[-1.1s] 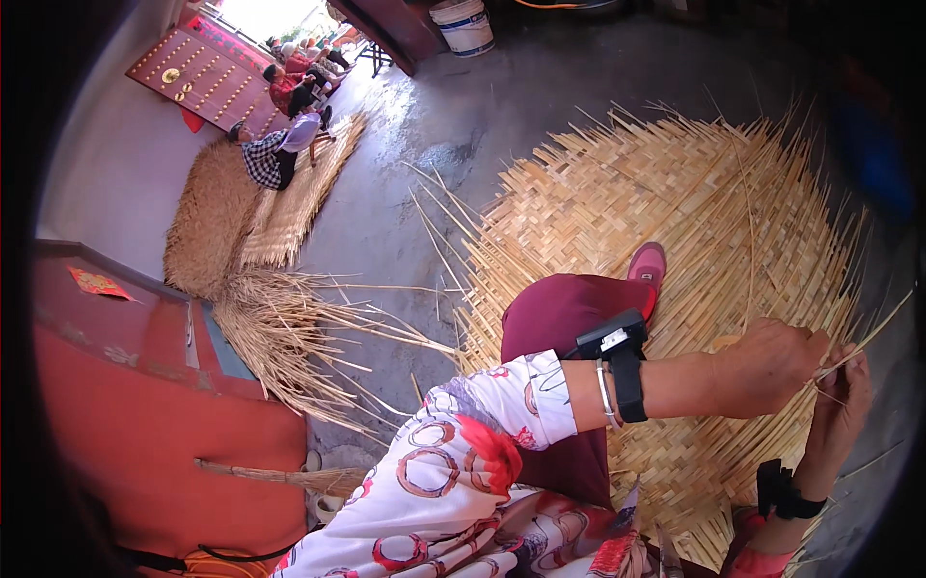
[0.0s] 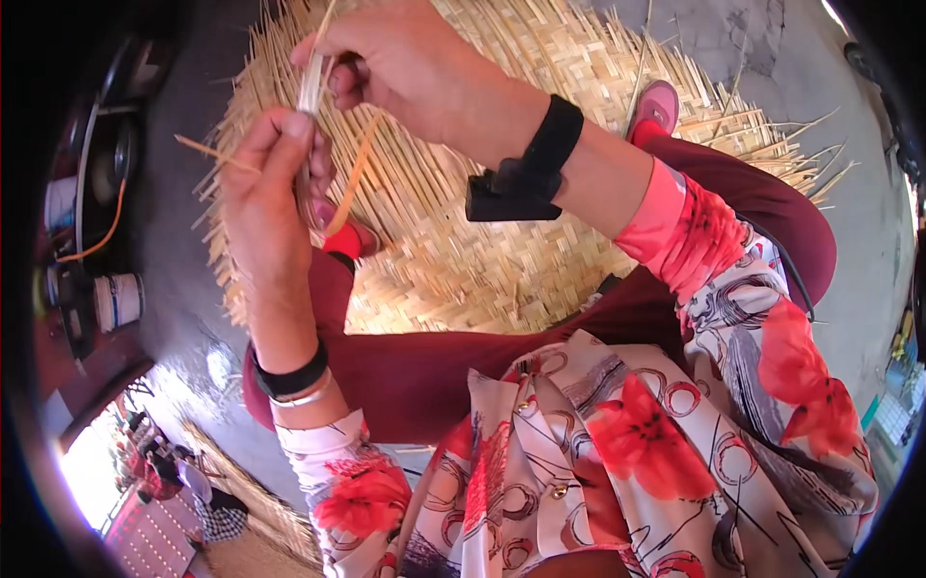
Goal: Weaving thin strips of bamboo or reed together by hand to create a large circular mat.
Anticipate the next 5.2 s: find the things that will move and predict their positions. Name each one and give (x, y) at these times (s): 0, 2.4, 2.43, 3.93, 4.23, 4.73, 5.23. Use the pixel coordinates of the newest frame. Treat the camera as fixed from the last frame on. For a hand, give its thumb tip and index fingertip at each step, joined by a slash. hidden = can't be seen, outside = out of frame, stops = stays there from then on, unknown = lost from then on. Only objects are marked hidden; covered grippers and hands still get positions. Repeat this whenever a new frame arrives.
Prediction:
thin bent reed strip: (313, 79) (371, 112) (371, 112) hidden (466, 91) (476, 67) (370, 88)
left hand: (302, 110)/(316, 126) (317, 110)/(296, 111) (356, 129)/(341, 128) (450, 200)/(453, 201) (448, 207)/(449, 199) (501, 178)/(491, 178) (463, 169)/(459, 181)
right hand: (323, 38)/(312, 56) (497, 88)/(494, 93) (496, 114)/(494, 117) (453, 175)/(462, 161) (508, 189)/(511, 186) (528, 162)/(524, 163) (495, 122)/(490, 121)

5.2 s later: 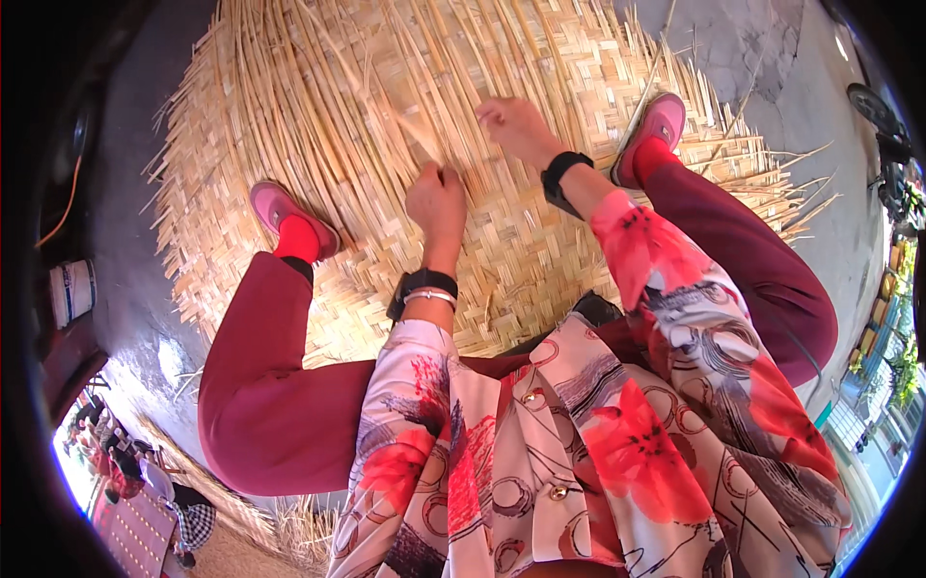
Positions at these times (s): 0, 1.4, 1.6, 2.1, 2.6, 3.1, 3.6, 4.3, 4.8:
thin bent reed strip: (347, 65) (426, 31) (427, 40) (432, 44) (423, 47) (458, 25) (350, 59) (378, 46) (431, 25)
left hand: (442, 167)/(436, 179) (418, 177)/(409, 163) (430, 242)/(413, 210) (421, 251)/(404, 206) (423, 251)/(410, 211) (503, 163)/(494, 166) (492, 167)/(487, 177) (491, 154)/(494, 154) (512, 169)/(526, 150)
right hand: (486, 116)/(480, 114) (511, 169)/(510, 167) (511, 170)/(509, 169) (516, 169)/(515, 170) (522, 170)/(523, 170) (544, 135)/(533, 130) (493, 122)/(505, 116) (499, 126)/(505, 131) (554, 154)/(549, 155)

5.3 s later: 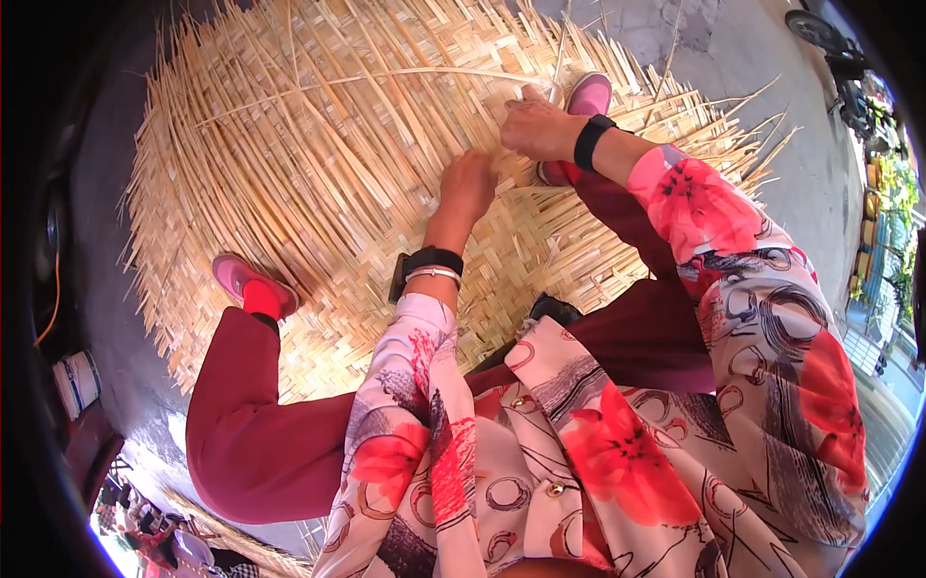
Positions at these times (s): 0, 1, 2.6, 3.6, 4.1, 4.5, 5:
thin bent reed strip: (383, 74) (309, 98) (374, 75) hidden hidden hidden hidden
left hand: (485, 170)/(483, 163) (455, 172)/(453, 189) (472, 219)/(456, 178) (635, 152)/(629, 146) (404, 118)/(406, 116) (260, 198)/(261, 188) (273, 131)/(280, 124)
right hand: (523, 142)/(522, 144) (461, 128)/(473, 123) (572, 133)/(574, 129) (682, 35)/(664, 42) unknown

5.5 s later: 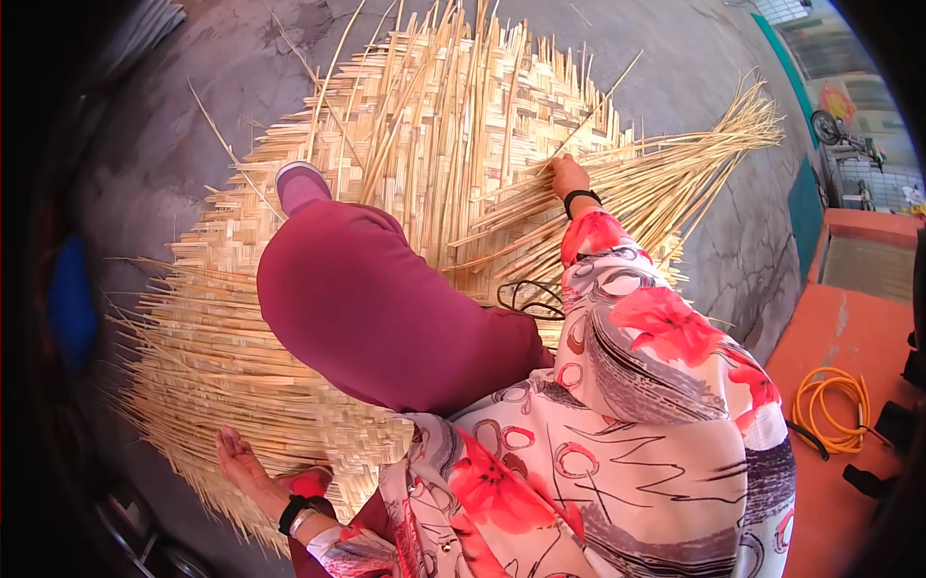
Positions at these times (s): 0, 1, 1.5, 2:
long flat reed strip: (579, 173) (148, 201) hidden hidden
left hand: (212, 441)/(212, 429) (143, 411)/(121, 374) unknown

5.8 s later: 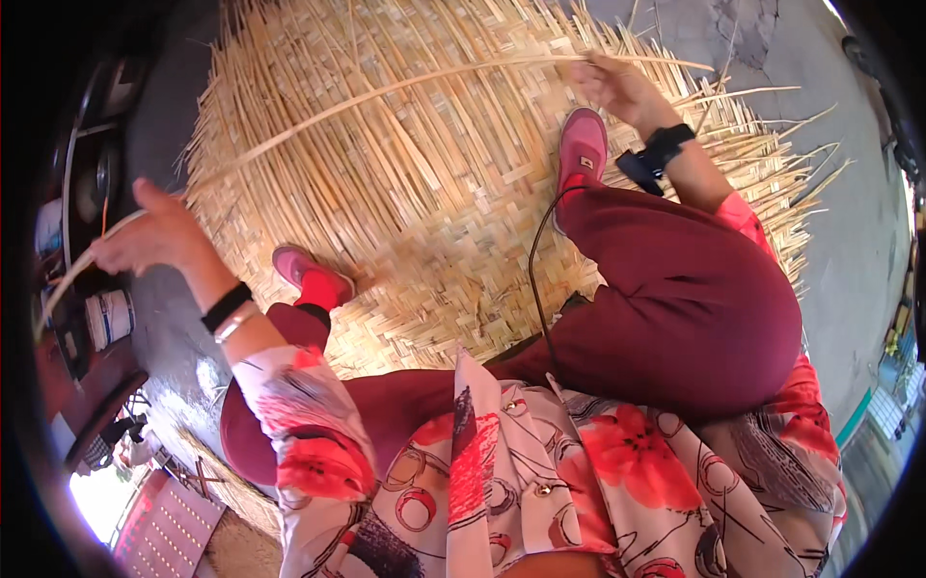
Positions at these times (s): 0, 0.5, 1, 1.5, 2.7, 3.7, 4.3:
long flat reed strip: (354, 100) (435, 111) (437, 100) (462, 89) (381, 204) stops
left hand: (141, 169)/(105, 221) (451, 106)/(449, 112) (448, 107)/(444, 105) (468, 95)/(448, 104) (364, 134)/(369, 148) (420, 129)/(421, 143) (456, 143)/(458, 135)
right hand: (586, 54)/(574, 56) (519, 70)/(508, 77) (516, 55)/(514, 71) (526, 52)/(525, 70) (501, 98)/(506, 85) (502, 116)/(514, 114) (461, 103)/(462, 116)

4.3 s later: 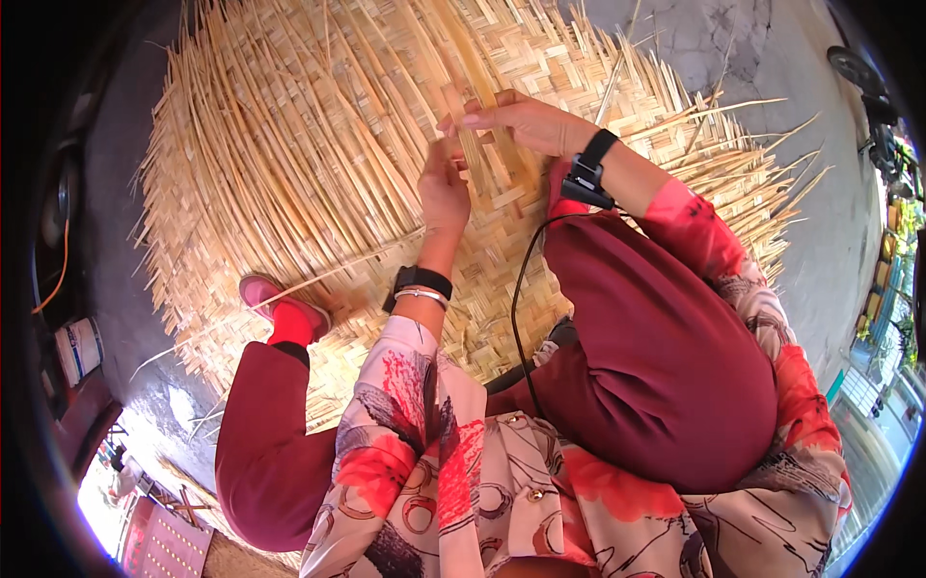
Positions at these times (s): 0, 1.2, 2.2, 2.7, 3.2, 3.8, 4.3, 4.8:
long flat reed strip: (376, 251) (455, 187) (369, 260) (298, 357) (295, 327) hidden hidden hidden
left hand: (439, 161)/(442, 151) (449, 178)/(430, 183) (380, 245)/(366, 244) (345, 266)/(325, 249) (260, 325)/(261, 335) (390, 130)/(375, 126) (409, 143)/(396, 140) (425, 156)/(415, 151)
right hand: (454, 121)/(451, 134) (515, 147)/(516, 146) (540, 153)/(536, 149) (397, 156)/(388, 140) (395, 257)/(403, 240) (457, 161)/(457, 162) (438, 163)/(441, 159) (448, 159)/(452, 158)

